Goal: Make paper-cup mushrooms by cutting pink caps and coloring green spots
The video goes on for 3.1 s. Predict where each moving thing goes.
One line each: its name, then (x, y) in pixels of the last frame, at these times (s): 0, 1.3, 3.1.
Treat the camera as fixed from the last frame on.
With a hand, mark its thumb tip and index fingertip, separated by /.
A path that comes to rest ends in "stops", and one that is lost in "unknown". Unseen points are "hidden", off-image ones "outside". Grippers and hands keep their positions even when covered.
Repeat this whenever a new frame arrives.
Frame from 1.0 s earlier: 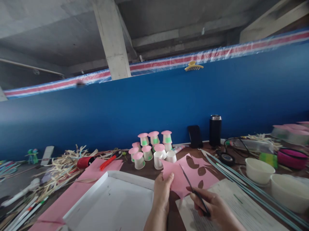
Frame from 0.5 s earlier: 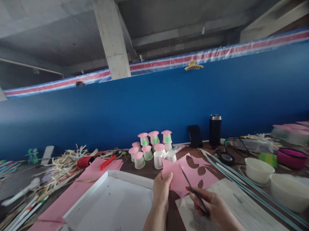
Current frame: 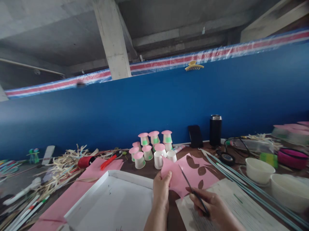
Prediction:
left hand: (171, 170)/(170, 172) (179, 175)/(178, 174) (174, 171)/(172, 172)

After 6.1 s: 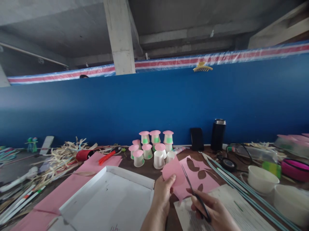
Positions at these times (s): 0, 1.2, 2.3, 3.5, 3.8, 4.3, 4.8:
pink paper cap cutout: (173, 172) (178, 177) (178, 177) (174, 174) (175, 175) stops
left hand: (175, 174)/(174, 174) (181, 179)/(180, 180) (180, 178)/(179, 179) (175, 174)/(172, 177) (173, 172)/(171, 176) (177, 175)/(176, 176) (178, 176)/(178, 178)

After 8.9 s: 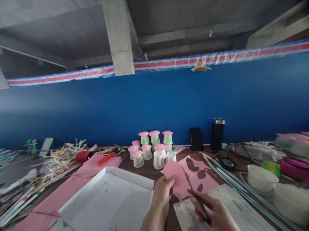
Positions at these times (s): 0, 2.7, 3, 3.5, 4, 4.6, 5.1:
black-handled scissors: (194, 192) (195, 190) (195, 190) (195, 190) (198, 188) (195, 191) (194, 193)
pink paper cap cutout: (173, 174) (178, 175) (177, 176) (177, 176) (170, 168) stops
left hand: (176, 174)/(175, 177) (179, 177)/(179, 182) (180, 177)/(180, 181) (180, 177)/(180, 181) (172, 173)/(170, 177) (168, 172)/(166, 173) (173, 174)/(170, 178)
right hand: (190, 196)/(186, 190) (192, 195)/(187, 189) (192, 195)/(187, 189) (191, 194)/(187, 189) (196, 190)/(191, 186) (190, 193)/(187, 191) (189, 194)/(185, 189)

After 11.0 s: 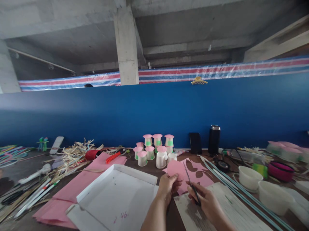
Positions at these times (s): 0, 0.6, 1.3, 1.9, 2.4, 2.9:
pink paper cap cutout: (176, 170) (176, 170) (176, 170) (176, 170) (171, 167) (168, 165)
left hand: (178, 173)/(178, 175) (178, 173)/(178, 175) (178, 173)/(179, 175) (179, 174)/(179, 175) (175, 171)/(173, 173) (172, 169)/(171, 172)
right hand: (188, 186)/(185, 183) (188, 186)/(185, 182) (187, 187)/(185, 184) (187, 187)/(185, 184) (189, 186)/(193, 186) (188, 187)/(192, 187)

